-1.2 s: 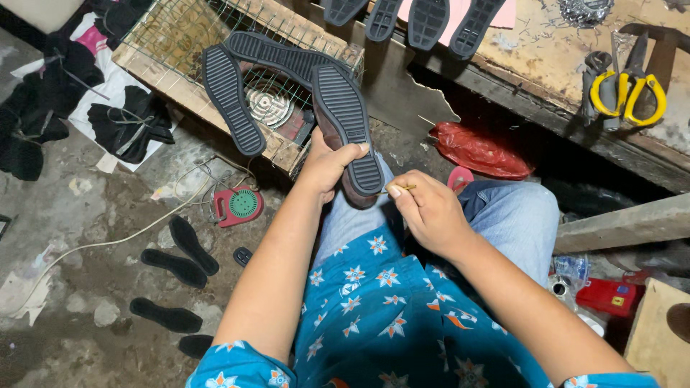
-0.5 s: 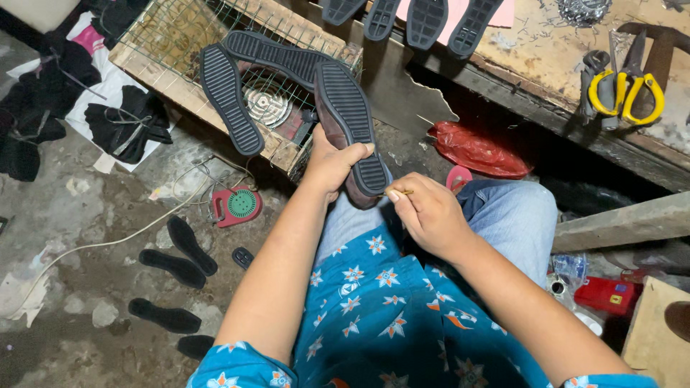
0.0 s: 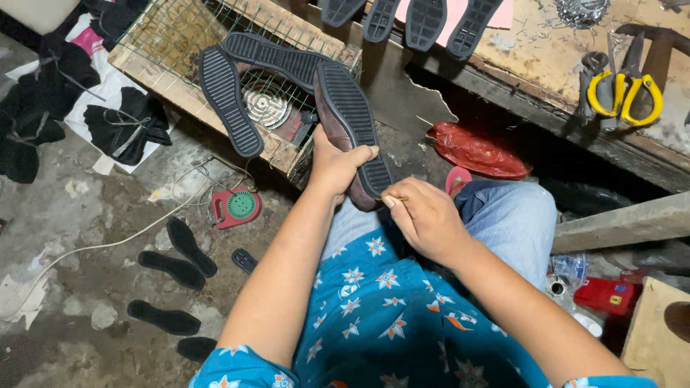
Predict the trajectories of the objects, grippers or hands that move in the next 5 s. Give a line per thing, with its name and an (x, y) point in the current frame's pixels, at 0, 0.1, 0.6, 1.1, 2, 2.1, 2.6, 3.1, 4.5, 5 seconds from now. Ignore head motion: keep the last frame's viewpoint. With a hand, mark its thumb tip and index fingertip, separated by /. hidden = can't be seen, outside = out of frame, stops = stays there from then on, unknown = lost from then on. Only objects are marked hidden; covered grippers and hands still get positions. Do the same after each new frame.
brown shoe with black ribbed sole: (350, 130) (349, 130) (345, 130) (343, 127) (341, 126) (340, 126) (345, 125) (322, 141) (355, 163) (355, 166)
thin wooden stick tool: (398, 198) (398, 199) (391, 200) (378, 183) (396, 189) (402, 182) (366, 175) (384, 175) hidden hidden
left hand: (373, 148)/(337, 118) (373, 150)/(333, 118) (372, 152)/(324, 121) (371, 153)/(320, 120) (369, 155)/(314, 122) (369, 157)/(313, 121) (375, 162)/(319, 123) (345, 173)/(319, 129) (358, 151)/(345, 113) (359, 139)/(350, 111)
right hand: (390, 202)/(390, 197) (389, 203)/(391, 198) (381, 204)/(384, 199) (369, 187)/(367, 176) (386, 189)/(384, 187) (390, 181)/(387, 177) (372, 185)/(368, 174) (383, 182)/(379, 170) (370, 193)/(377, 160) (370, 199)/(375, 162)

